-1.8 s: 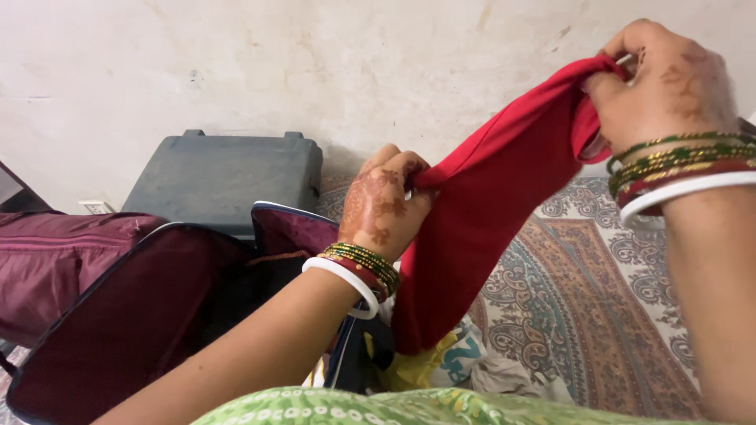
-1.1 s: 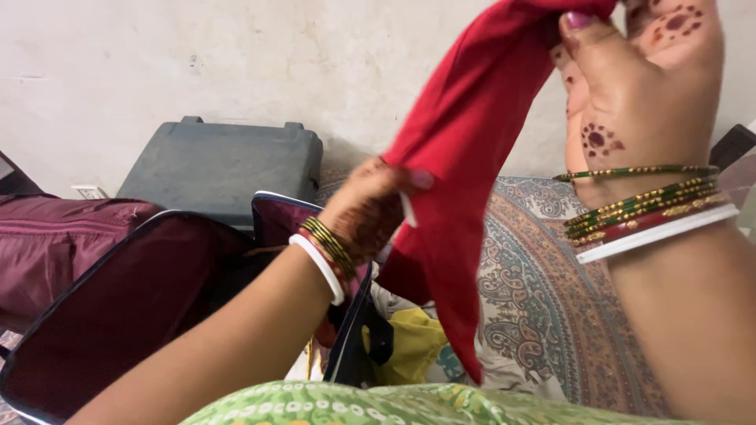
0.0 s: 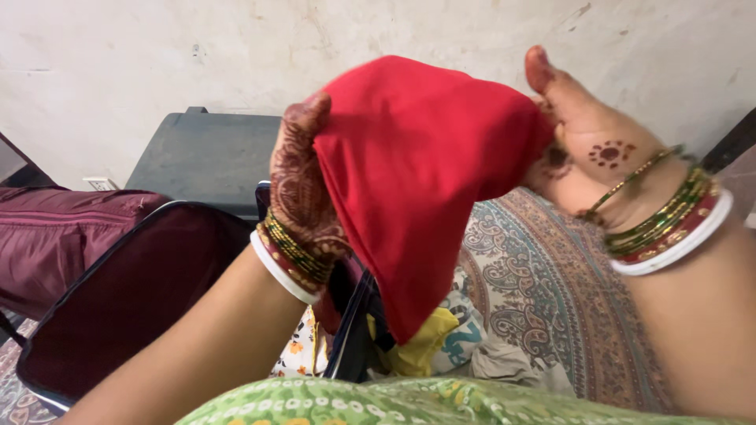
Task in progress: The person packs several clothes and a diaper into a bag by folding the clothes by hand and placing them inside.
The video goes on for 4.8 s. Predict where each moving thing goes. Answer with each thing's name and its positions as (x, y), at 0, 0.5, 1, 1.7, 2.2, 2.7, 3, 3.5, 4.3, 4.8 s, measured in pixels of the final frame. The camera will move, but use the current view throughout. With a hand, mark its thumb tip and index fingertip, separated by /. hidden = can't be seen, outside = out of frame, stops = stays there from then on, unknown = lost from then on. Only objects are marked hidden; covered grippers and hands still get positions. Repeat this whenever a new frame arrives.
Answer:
red garment: (413, 171) (341, 181) (171, 165) (224, 246) (280, 268) (303, 280) (298, 280) (298, 299) (305, 296) (288, 289)
left hand: (321, 101)/(392, 93) (251, 137)/(283, 112) (24, 26)/(77, 17) (194, 211)/(205, 135) (240, 269)/(260, 269) (272, 265)/(275, 262) (258, 266)/(268, 252) (267, 333)/(280, 277) (286, 323)/(265, 286) (263, 299)/(249, 265)
right hand: (540, 60)/(504, 100) (405, 41)/(403, 33) (216, 44)/outside (259, 180)/(256, 181) (331, 222)/(343, 225) (344, 270)/(362, 253) (339, 282)/(351, 263) (324, 322)/(321, 260) (333, 333)/(337, 281) (293, 297)/(300, 272)

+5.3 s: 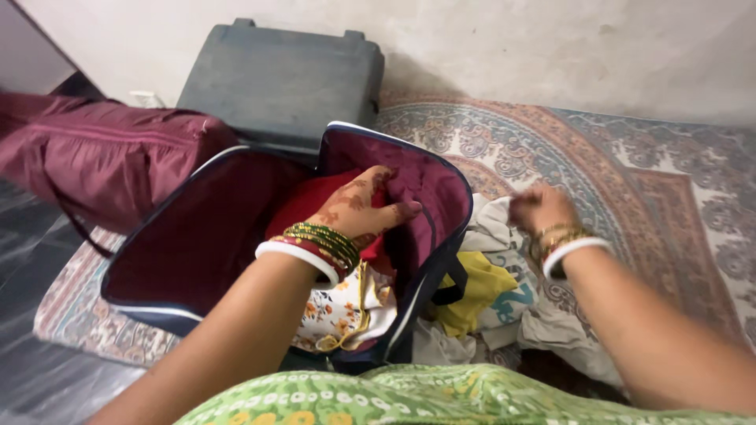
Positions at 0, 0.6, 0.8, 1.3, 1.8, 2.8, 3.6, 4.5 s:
yellow sleeveless top: (472, 293) (501, 242) (591, 140) (450, 88) (319, 117) (231, 152) (186, 138) (250, 3)
left hand: (416, 210)/(389, 169) (407, 198)/(387, 186) (418, 187)/(405, 177) (386, 98)/(386, 74) (247, 4)/outside (301, 44)/(332, 24) (322, 76)/(322, 22) outside
right hand: (509, 207)/(510, 205) (487, 202)/(483, 196) (528, 104)/(516, 101) (515, 26)/outside (369, 117)/(363, 101) (337, 60)/(341, 26) (366, 63)/(361, 15) outside

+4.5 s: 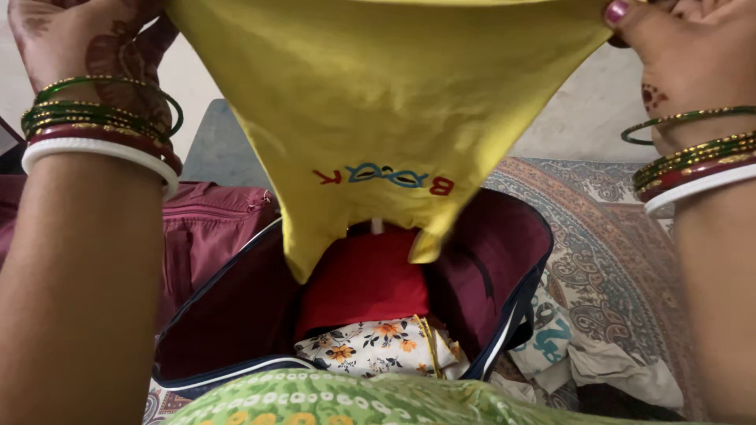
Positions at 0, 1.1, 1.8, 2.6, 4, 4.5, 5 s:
yellow sleeveless top: (384, 118) (383, 139) (393, 191) (392, 194) (407, 131) (408, 190) (464, 197)
left hand: (195, 30)/(172, 9) (167, 39)/(146, 23) (358, 76)/(363, 62) (387, 77)/(385, 62) (310, 9)/outside (341, 75)/(353, 45) (413, 245)/(439, 235)
right hand: (615, 20)/(629, 10) (597, 59)/(596, 46) (479, 102)/(461, 92) (448, 181)/(448, 162) (487, 44)/(510, 39) (530, 44)/(486, 77) (534, 19)/(501, 58)

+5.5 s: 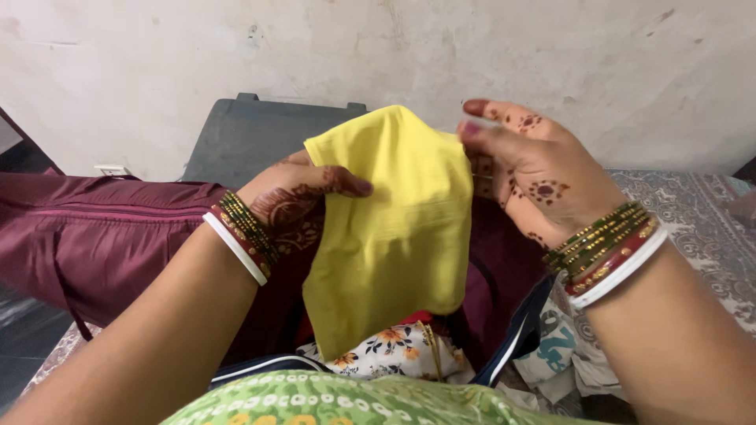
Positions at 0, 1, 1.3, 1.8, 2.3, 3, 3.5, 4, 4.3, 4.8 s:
yellow sleeveless top: (390, 224) (396, 217) (417, 256) (387, 255) (380, 296) (369, 290) (368, 292) (380, 286) (393, 282) (393, 282)
left hand: (341, 169)/(360, 169) (350, 164)/(363, 133) (374, 213)/(379, 176) (390, 198)/(394, 199) (316, 253)/(329, 252) (316, 283)/(302, 262) (341, 317)/(322, 273) (357, 303)/(335, 260) (393, 274)/(366, 231) (453, 281)/(416, 238)
right hand: (479, 127)/(458, 118) (454, 171)/(461, 160) (432, 184)/(437, 179) (417, 276)/(411, 249) (449, 282)/(437, 272) (420, 254)/(410, 240) (418, 362)/(401, 340) (441, 243)/(428, 231) (535, 220)/(527, 213) (512, 305)/(507, 296)

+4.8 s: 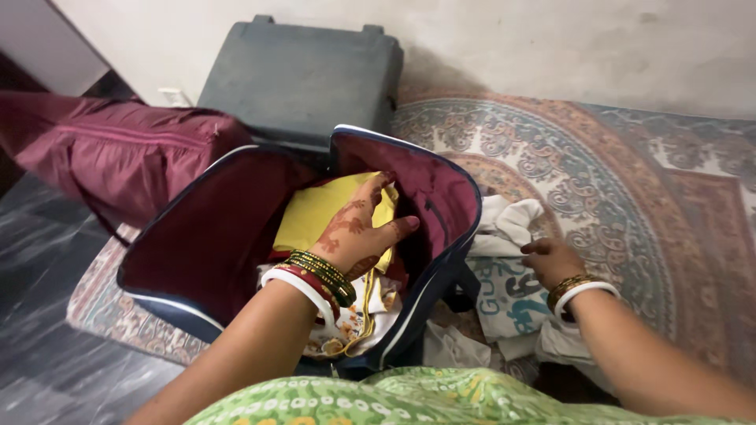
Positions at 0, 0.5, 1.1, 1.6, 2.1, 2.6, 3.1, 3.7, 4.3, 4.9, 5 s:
white T-shirt with red heart print: (506, 224) (524, 206) (542, 175) (595, 131) (495, 143) (474, 74) (549, 95) (540, 135) (586, 201) (577, 210) (588, 203)
left hand: (412, 226)/(387, 175) (416, 220)/(393, 190) (441, 166)/(432, 139) (516, 119)/(520, 96) outside outside outside outside (578, 67)/(602, 50) (644, 125)/(631, 51) (626, 113)/(638, 52)
right hand: (527, 259)/(525, 249) (492, 258)/(484, 239) (561, 115)/(570, 113) outside (504, 230)/(500, 178) (510, 192)/(495, 168) outside outside (653, 59)/(676, 119) (675, 84)/(658, 68) (667, 88)/(661, 65)

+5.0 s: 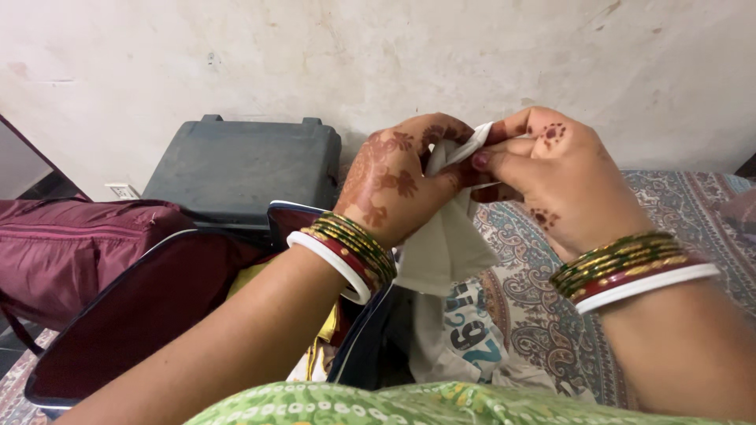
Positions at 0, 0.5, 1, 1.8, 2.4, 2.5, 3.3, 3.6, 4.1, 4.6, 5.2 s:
white T-shirt with red heart print: (446, 236) (439, 231) (477, 238) (447, 193) (571, 131) (574, 125) (455, 177) (431, 189) (451, 206) (449, 221) (449, 215)
left hand: (464, 172)/(465, 133) (428, 157)/(450, 131) (434, 238)/(437, 206) (381, 74)/(380, 57) (339, 2)/outside (352, 11)/outside (436, 148)/(460, 123) (415, 142)/(434, 123) (450, 164)/(465, 153) (452, 175)/(461, 165) (446, 203)/(445, 193)
right hand: (487, 155)/(483, 141) (463, 157)/(451, 149) (484, 143)/(475, 137) (522, 239)/(539, 221) (750, 6)/outside (738, 5)/outside (514, 101)/(495, 99) (506, 84)/(482, 98) (487, 114)/(466, 89) (474, 129)/(470, 111) (488, 128)/(486, 105)

